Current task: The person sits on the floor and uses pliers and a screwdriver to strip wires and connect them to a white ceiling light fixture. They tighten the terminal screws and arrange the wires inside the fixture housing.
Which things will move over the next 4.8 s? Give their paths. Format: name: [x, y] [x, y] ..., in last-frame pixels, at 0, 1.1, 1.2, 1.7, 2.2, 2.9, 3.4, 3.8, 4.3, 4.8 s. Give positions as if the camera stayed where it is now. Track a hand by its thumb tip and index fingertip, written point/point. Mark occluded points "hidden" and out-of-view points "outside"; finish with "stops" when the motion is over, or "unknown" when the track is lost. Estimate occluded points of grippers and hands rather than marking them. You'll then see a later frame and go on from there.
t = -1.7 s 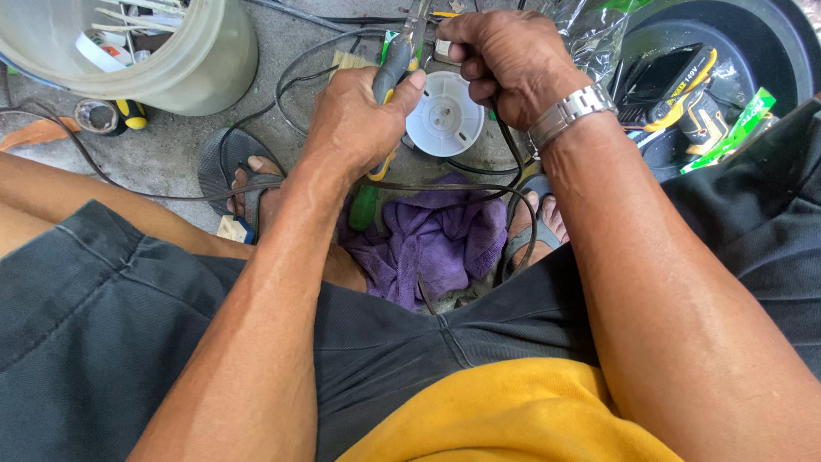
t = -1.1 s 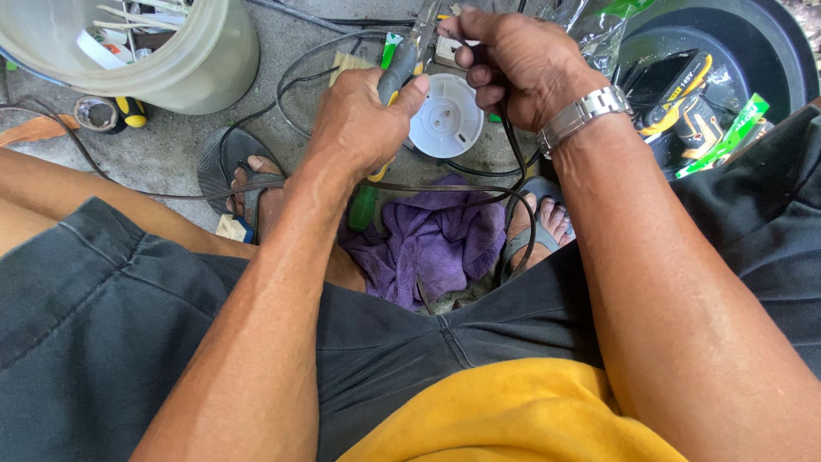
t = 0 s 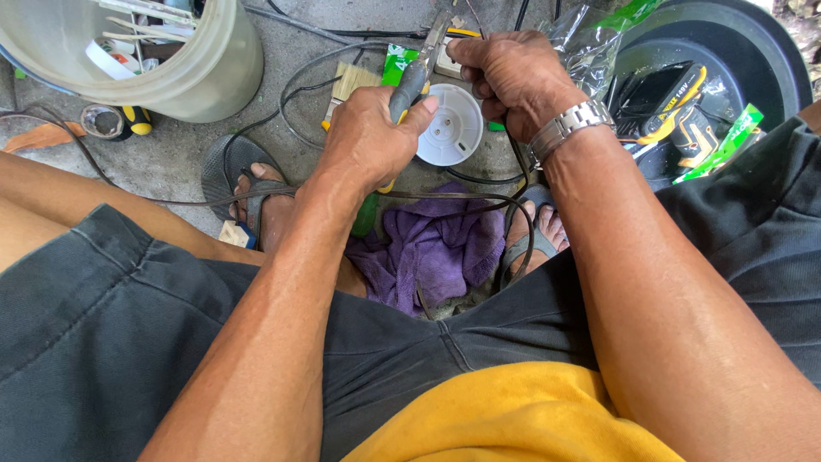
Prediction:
gray and yellow pliers: [413, 82] [412, 80] [411, 80] [408, 81] [408, 80] [399, 129] [391, 135] [392, 135] [391, 144] [388, 138]
dark electrical cord: [498, 198] [499, 195] [499, 195] [498, 195] [498, 195] [493, 193] [492, 189] [490, 187] [491, 202] [481, 205]
left hand: [434, 105]/[411, 121] [432, 102]/[408, 119] [432, 103]/[407, 117] [431, 99]/[407, 110] [422, 106]/[403, 108] [423, 145]/[387, 161] [416, 152]/[399, 189] [412, 154]/[388, 182] [399, 161]/[378, 167] [399, 160]/[379, 165]
right hand: [452, 44]/[471, 69] [448, 41]/[467, 64] [447, 42]/[468, 66] [448, 42]/[468, 65] [495, 6]/[451, 48] [432, 94]/[447, 107] [426, 96]/[434, 113] [424, 98]/[424, 104] [423, 106]/[422, 117] [423, 105]/[422, 114]

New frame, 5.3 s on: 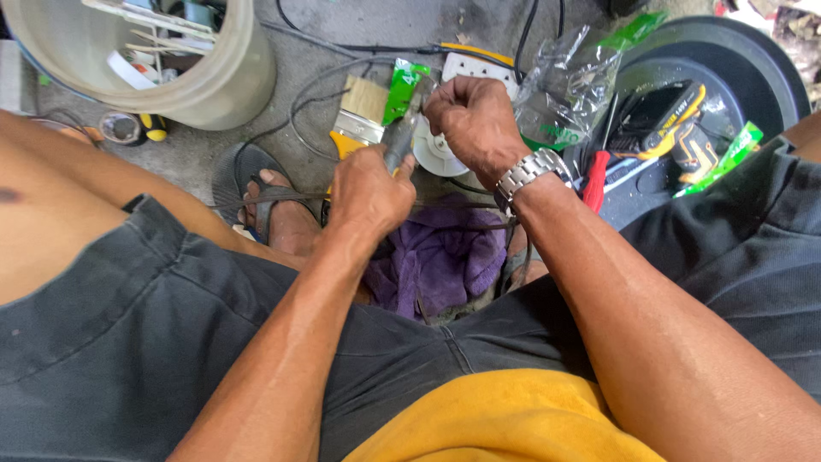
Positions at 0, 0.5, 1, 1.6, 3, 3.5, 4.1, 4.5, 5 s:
gray and yellow pliers: [399, 142] [396, 138] [369, 109] [352, 126] [336, 61] [338, 62] [367, 125] [383, 133] [388, 129]
dark electrical cord: [485, 207] [482, 197] [487, 206] [498, 206] [496, 200] [496, 200] [502, 200] stops
left hand: [411, 158]/[390, 163] [417, 153]/[398, 175] [384, 130]/[363, 132] [372, 134]/[368, 146] [376, 90]/[353, 80] [374, 85]/[364, 81] [379, 139]/[376, 148] [395, 155]/[388, 148] [401, 152]/[390, 150]
right hand: [433, 107]/[430, 116] [422, 99]/[426, 111] [441, 89]/[440, 95] [445, 99]/[441, 85] [418, 90]/[402, 108] [406, 111]/[406, 116] [432, 77]/[431, 77] [447, 74]/[442, 79] [428, 88]/[427, 91]

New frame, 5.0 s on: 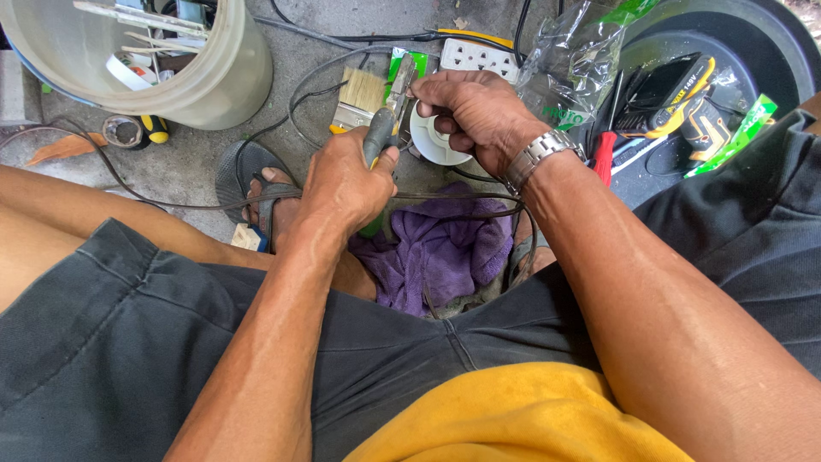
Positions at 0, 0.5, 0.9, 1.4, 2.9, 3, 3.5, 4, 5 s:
gray and yellow pliers: [380, 132] [381, 131] [382, 130] [383, 130] [383, 137] [381, 139] [377, 136] [387, 138] [387, 148]
dark electrical cord: [495, 196] [496, 197] [498, 197] [498, 197] [484, 199] [481, 199] [480, 200] [476, 200] [470, 206]
left hand: [392, 154]/[382, 153] [391, 155]/[374, 142] [392, 150]/[377, 141] [392, 150]/[372, 138] [399, 146]/[374, 167] [402, 146]/[373, 171] [401, 142]/[374, 158] [410, 164]/[367, 169] [379, 176]/[370, 163]
right hand: [417, 91]/[417, 94] [416, 93]/[417, 101] [417, 93]/[418, 98] [419, 93]/[418, 96] [410, 110]/[406, 114] [415, 110]/[408, 112] [410, 110]/[410, 117] [425, 118]/[419, 117] [423, 116]/[419, 125]

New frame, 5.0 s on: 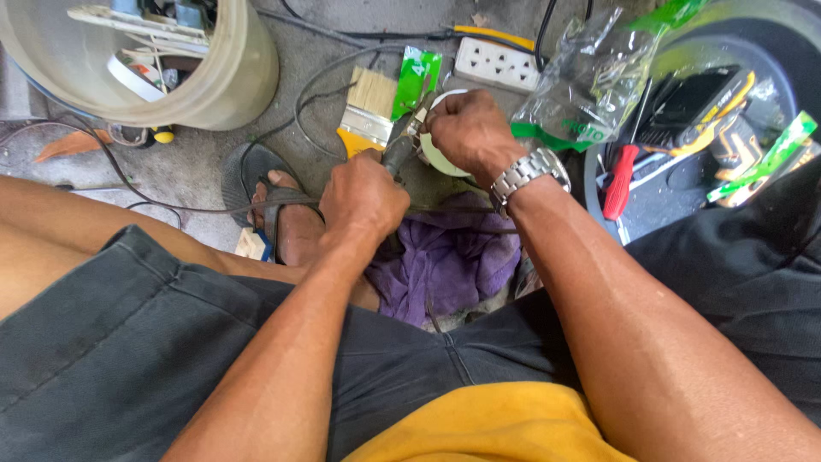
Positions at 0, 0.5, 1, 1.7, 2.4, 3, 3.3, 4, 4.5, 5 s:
left hand: [389, 182]/[381, 169] [408, 165]/[376, 169] [403, 163]/[378, 168] [403, 171]/[380, 172] [405, 167]/[385, 163] [402, 165]/[386, 160] [401, 169]/[381, 164] [418, 158]/[386, 178] [419, 184]/[393, 180] [397, 185]/[387, 166]

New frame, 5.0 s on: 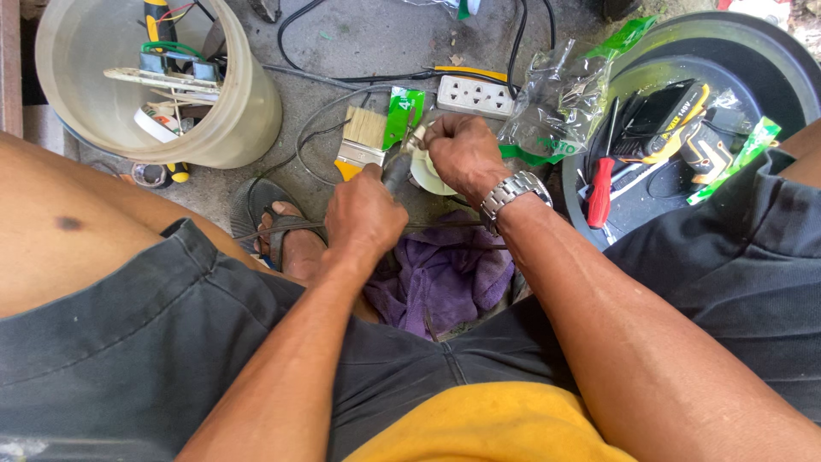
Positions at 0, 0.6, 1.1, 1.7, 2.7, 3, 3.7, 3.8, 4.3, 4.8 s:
left hand: [390, 202]/[381, 184] [405, 180]/[380, 181] [398, 183]/[378, 189] [396, 184]/[378, 190] [413, 184]/[382, 202] [382, 202]/[375, 189] [405, 186]/[386, 191] [409, 187]/[388, 193] [405, 185]/[384, 191] [403, 179]/[381, 187]

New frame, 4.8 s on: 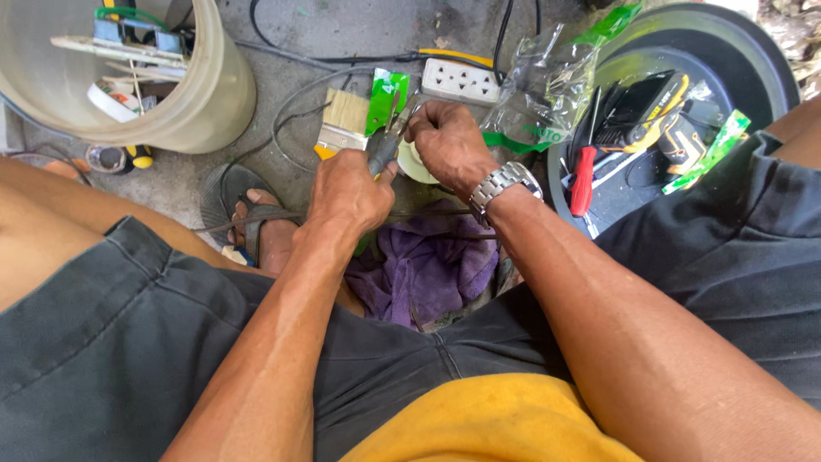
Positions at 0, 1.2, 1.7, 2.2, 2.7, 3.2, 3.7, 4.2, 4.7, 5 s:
gray and yellow pliers: [382, 150] [383, 150] [384, 147] [384, 129] [388, 117] [392, 91] [399, 99] [402, 111] [407, 124] [395, 114]
left hand: [393, 169]/[371, 177] [379, 184]/[362, 160] [398, 157]/[372, 151] [397, 145]/[381, 153] [405, 125]/[384, 130] [409, 100]/[391, 115] [416, 107]/[397, 117] [416, 125]/[398, 136] [415, 141]/[407, 161] [410, 123]/[401, 136]
right hand: [416, 121]/[412, 139] [429, 119]/[424, 122] [427, 121]/[424, 134] [440, 112]/[434, 125] [447, 106]/[442, 119] [450, 98]/[448, 112] [451, 97]/[447, 110] [454, 96]/[448, 111] [459, 97]/[452, 111] [458, 100]/[446, 109]

